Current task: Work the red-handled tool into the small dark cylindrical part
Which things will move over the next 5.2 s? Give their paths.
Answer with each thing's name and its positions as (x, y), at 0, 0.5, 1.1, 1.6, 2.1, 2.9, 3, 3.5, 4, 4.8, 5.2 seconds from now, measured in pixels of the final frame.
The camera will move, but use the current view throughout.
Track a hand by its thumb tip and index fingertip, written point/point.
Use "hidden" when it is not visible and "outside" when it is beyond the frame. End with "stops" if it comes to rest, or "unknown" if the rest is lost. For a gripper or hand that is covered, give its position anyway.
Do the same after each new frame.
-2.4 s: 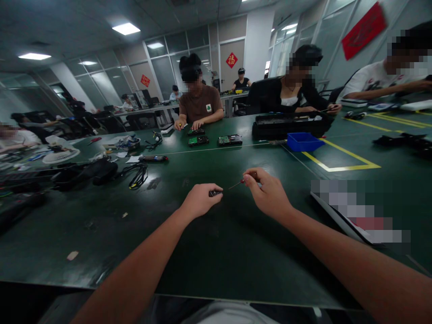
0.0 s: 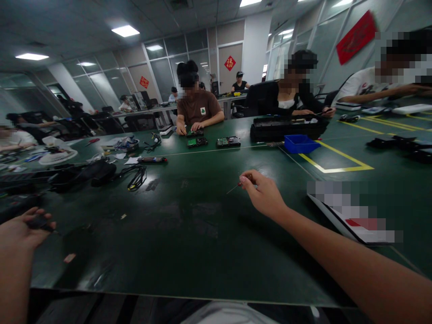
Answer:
small dark cylindrical part: hidden (47, 220) (77, 204) (169, 175) (215, 187) stops
right hand: (242, 178)/(239, 180) (242, 178)/(240, 181) (240, 178)/(238, 181) (239, 182)/(236, 179) (241, 181)/(238, 183) (243, 177)/(240, 177) (243, 176)/(241, 177) (237, 183)/(242, 186) (240, 182)/(237, 185) (251, 169)/(246, 176) (248, 173)/(244, 177)

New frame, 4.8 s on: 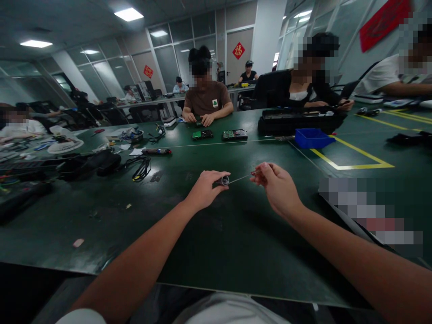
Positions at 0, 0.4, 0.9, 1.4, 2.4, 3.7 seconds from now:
small dark cylindrical part: (222, 181) (222, 183) (223, 184) (224, 186) (228, 194) (207, 190)
left hand: (227, 187)/(231, 174) (226, 189)/(231, 177) (227, 191)/(231, 177) (228, 192)/(232, 179) (237, 196)/(237, 195) (222, 186)/(220, 190)
right hand: (260, 162)/(255, 169) (258, 166)/(253, 170) stops

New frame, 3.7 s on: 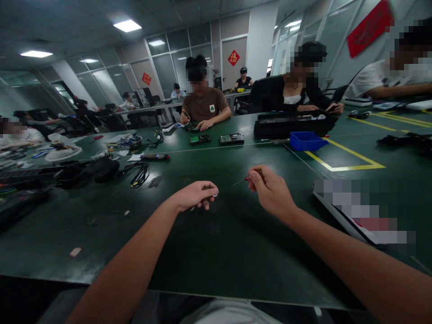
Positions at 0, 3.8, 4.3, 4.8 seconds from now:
red-handled screwdriver: (247, 179) (240, 185) (239, 192) (242, 182)
small dark cylindrical part: (205, 195) hidden (222, 185) (221, 188)
right hand: (250, 172)/(247, 177) (242, 181)/(240, 181) (238, 185)/(240, 190) (245, 179)/(243, 176)

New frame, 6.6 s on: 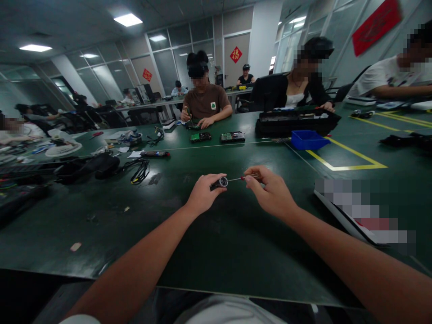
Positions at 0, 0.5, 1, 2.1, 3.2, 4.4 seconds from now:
right hand: (246, 176)/(244, 176) (249, 174)/(244, 173) (257, 163)/(254, 170) (248, 169)/(248, 173) stops

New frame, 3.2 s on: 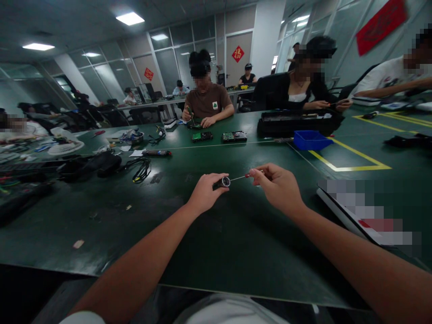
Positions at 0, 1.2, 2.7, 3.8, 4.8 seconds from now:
right hand: (250, 170)/(250, 175) (252, 169)/(250, 172) (260, 164)/(256, 169) (253, 169)/(250, 171) (254, 170)/(250, 172)

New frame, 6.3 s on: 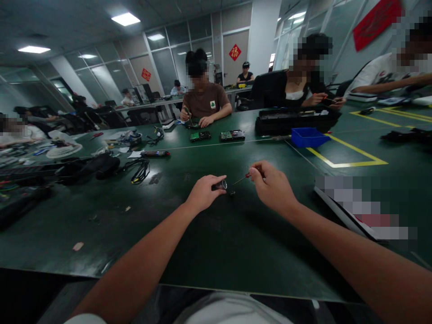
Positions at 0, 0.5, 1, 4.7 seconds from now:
small dark cylindrical part: (220, 185) (216, 178) hidden (73, 199)
left hand: (224, 190)/(227, 176) (223, 178)/(223, 176) (237, 200)/(235, 194) (75, 195)/(74, 188)

